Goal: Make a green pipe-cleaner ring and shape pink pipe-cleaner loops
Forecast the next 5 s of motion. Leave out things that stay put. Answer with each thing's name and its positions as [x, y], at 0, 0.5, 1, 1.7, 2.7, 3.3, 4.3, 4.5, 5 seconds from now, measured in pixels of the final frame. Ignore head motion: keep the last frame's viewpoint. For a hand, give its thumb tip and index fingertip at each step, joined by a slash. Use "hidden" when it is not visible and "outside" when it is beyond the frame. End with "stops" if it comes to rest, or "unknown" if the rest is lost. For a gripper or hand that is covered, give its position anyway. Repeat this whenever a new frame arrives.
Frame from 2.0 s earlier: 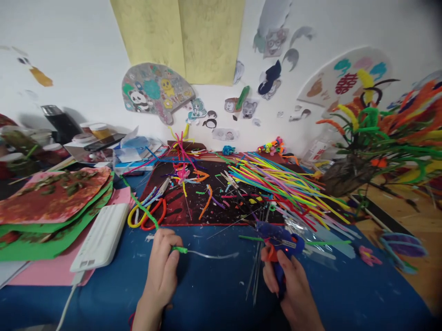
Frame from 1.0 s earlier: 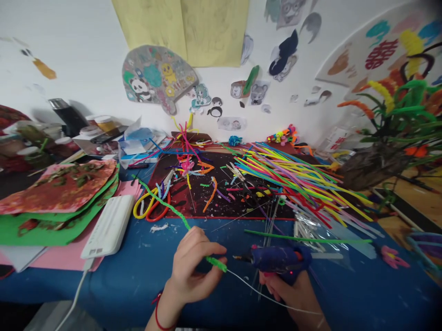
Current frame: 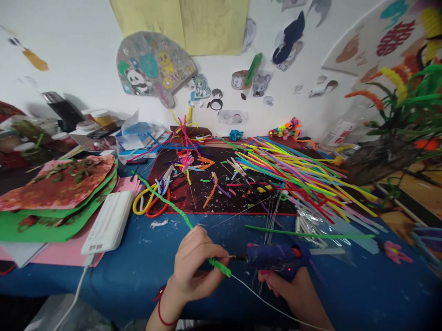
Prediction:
blue hot glue gun: [278, 257] [307, 247] [342, 255] [329, 255] [280, 265] [278, 264] stops
wire wrapped in green pipe cleaner: [191, 228] [183, 223] [182, 222] [172, 216] [183, 229] stops
left hand: [223, 255]/[227, 257] [217, 239]/[221, 242] [213, 233]/[215, 235] [193, 223]/[193, 231] [212, 234]/[219, 227] stops
right hand: [260, 267]/[262, 275] [284, 247]/[284, 265] [315, 247]/[315, 261] [294, 247]/[300, 262] [260, 256]/[263, 273] [259, 255]/[259, 270] [258, 255]/[258, 266] stops

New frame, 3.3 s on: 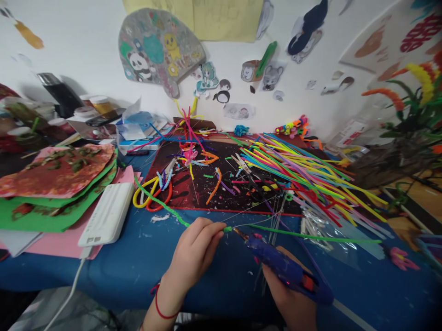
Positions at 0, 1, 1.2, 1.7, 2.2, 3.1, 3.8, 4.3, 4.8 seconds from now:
blue hot glue gun: [287, 268] [285, 267] [284, 268] [284, 268] [310, 258] [265, 209] [208, 187] [202, 193] [204, 195]
wire wrapped in green pipe cleaner: [186, 225] [186, 226] [187, 226] [186, 226] [180, 225] [155, 214] [150, 213] [154, 212] [156, 211]
left hand: [217, 233]/[225, 226] [217, 233]/[225, 226] [217, 233]/[225, 226] [218, 233]/[226, 227] [207, 234]/[217, 231] [146, 230]/[158, 228] [148, 229]/[159, 226] [156, 226]/[165, 224] [165, 223]/[174, 225]
right hand: [266, 257]/[266, 272] [265, 256]/[264, 268] [266, 256]/[265, 268] [265, 256]/[264, 267] [279, 247]/[281, 254] [250, 239]/[250, 217] [202, 198]/[204, 193] [208, 189]/[215, 204] [204, 304]/[211, 319]

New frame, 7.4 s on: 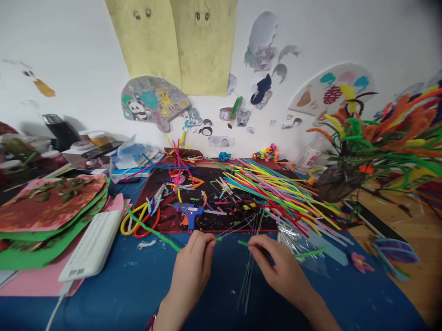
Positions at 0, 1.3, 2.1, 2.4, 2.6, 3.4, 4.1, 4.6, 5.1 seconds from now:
wire wrapped in green pipe cleaner: [178, 249] [188, 245] [189, 246] [189, 246] [190, 246] [191, 246] [192, 243] stops
green pipe cleaner: [289, 255] [272, 273] [273, 272] [273, 272] [273, 272] [273, 272] [271, 270] stops
left hand: [210, 242]/[215, 242] [217, 247]/[220, 248] [217, 248]/[221, 249] [217, 250]/[221, 249] [218, 250]/[222, 250] [219, 253]/[224, 252] [221, 260]/[223, 261] [219, 265]/[223, 267] [220, 267]/[225, 267]
right hand: [251, 247]/[248, 248] [234, 258]/[233, 263] [234, 257]/[235, 265] [234, 256]/[235, 267] [234, 256]/[239, 272] [235, 256]/[241, 274] [233, 265]/[236, 278] [233, 269]/[233, 279] [233, 270]/[233, 279]

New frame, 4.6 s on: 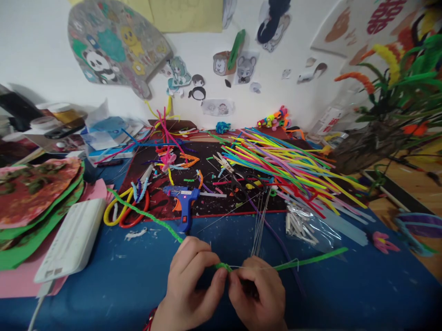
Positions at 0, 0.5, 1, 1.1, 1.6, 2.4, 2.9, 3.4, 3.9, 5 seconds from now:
green pipe cleaner: [281, 267] [281, 266] [279, 266] [279, 266] [278, 266] [278, 266] [282, 264] [266, 247] [260, 232] [233, 194]
left hand: [216, 266]/[221, 271] [217, 267]/[222, 269] [214, 268]/[219, 275] [214, 268]/[218, 275] [214, 268]/[215, 280] [215, 281]/[219, 290] [215, 286]/[220, 295] [216, 292]/[221, 298] [217, 293]/[222, 301] [221, 292]/[224, 304]
right hand: [233, 271]/[234, 284] [233, 272]/[234, 284] [230, 276]/[232, 284] [228, 277]/[229, 285] [227, 276]/[230, 281] [232, 287]/[227, 284] [238, 285]/[234, 287] [244, 277]/[234, 274] [232, 276]/[230, 272] [230, 278]/[226, 282]

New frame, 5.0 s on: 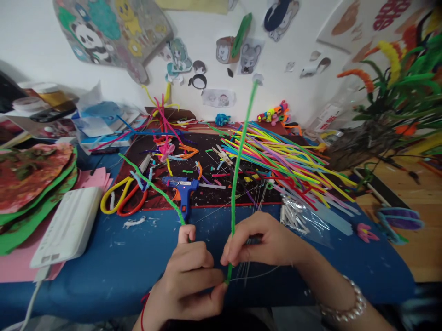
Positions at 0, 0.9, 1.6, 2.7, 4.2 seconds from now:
wire wrapped in green pipe cleaner: [183, 222] [174, 221] [181, 220] [184, 220] [173, 233]
green pipe cleaner: [235, 184] [256, 220] [256, 227] [276, 235] [269, 249]
left hand: [221, 274]/[224, 284] [210, 263]/[218, 268] [211, 266]/[220, 271] [214, 268]/[220, 279] [208, 271]/[214, 281]
right hand: [231, 261]/[227, 264] [225, 279]/[220, 267] [235, 275]/[223, 270] [233, 272]/[226, 260] unknown

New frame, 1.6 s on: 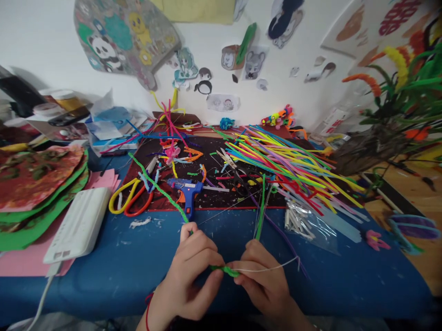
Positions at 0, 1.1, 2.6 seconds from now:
wire wrapped in green pipe cleaner: [186, 221] [189, 222] [178, 233]
green pipe cleaner: [260, 230] [280, 239] [273, 252]
left hand: [214, 267]/[224, 273] [218, 269]/[224, 281] [212, 272]/[218, 283]
right hand: [239, 278]/[227, 272] [237, 274]/[229, 262] unknown

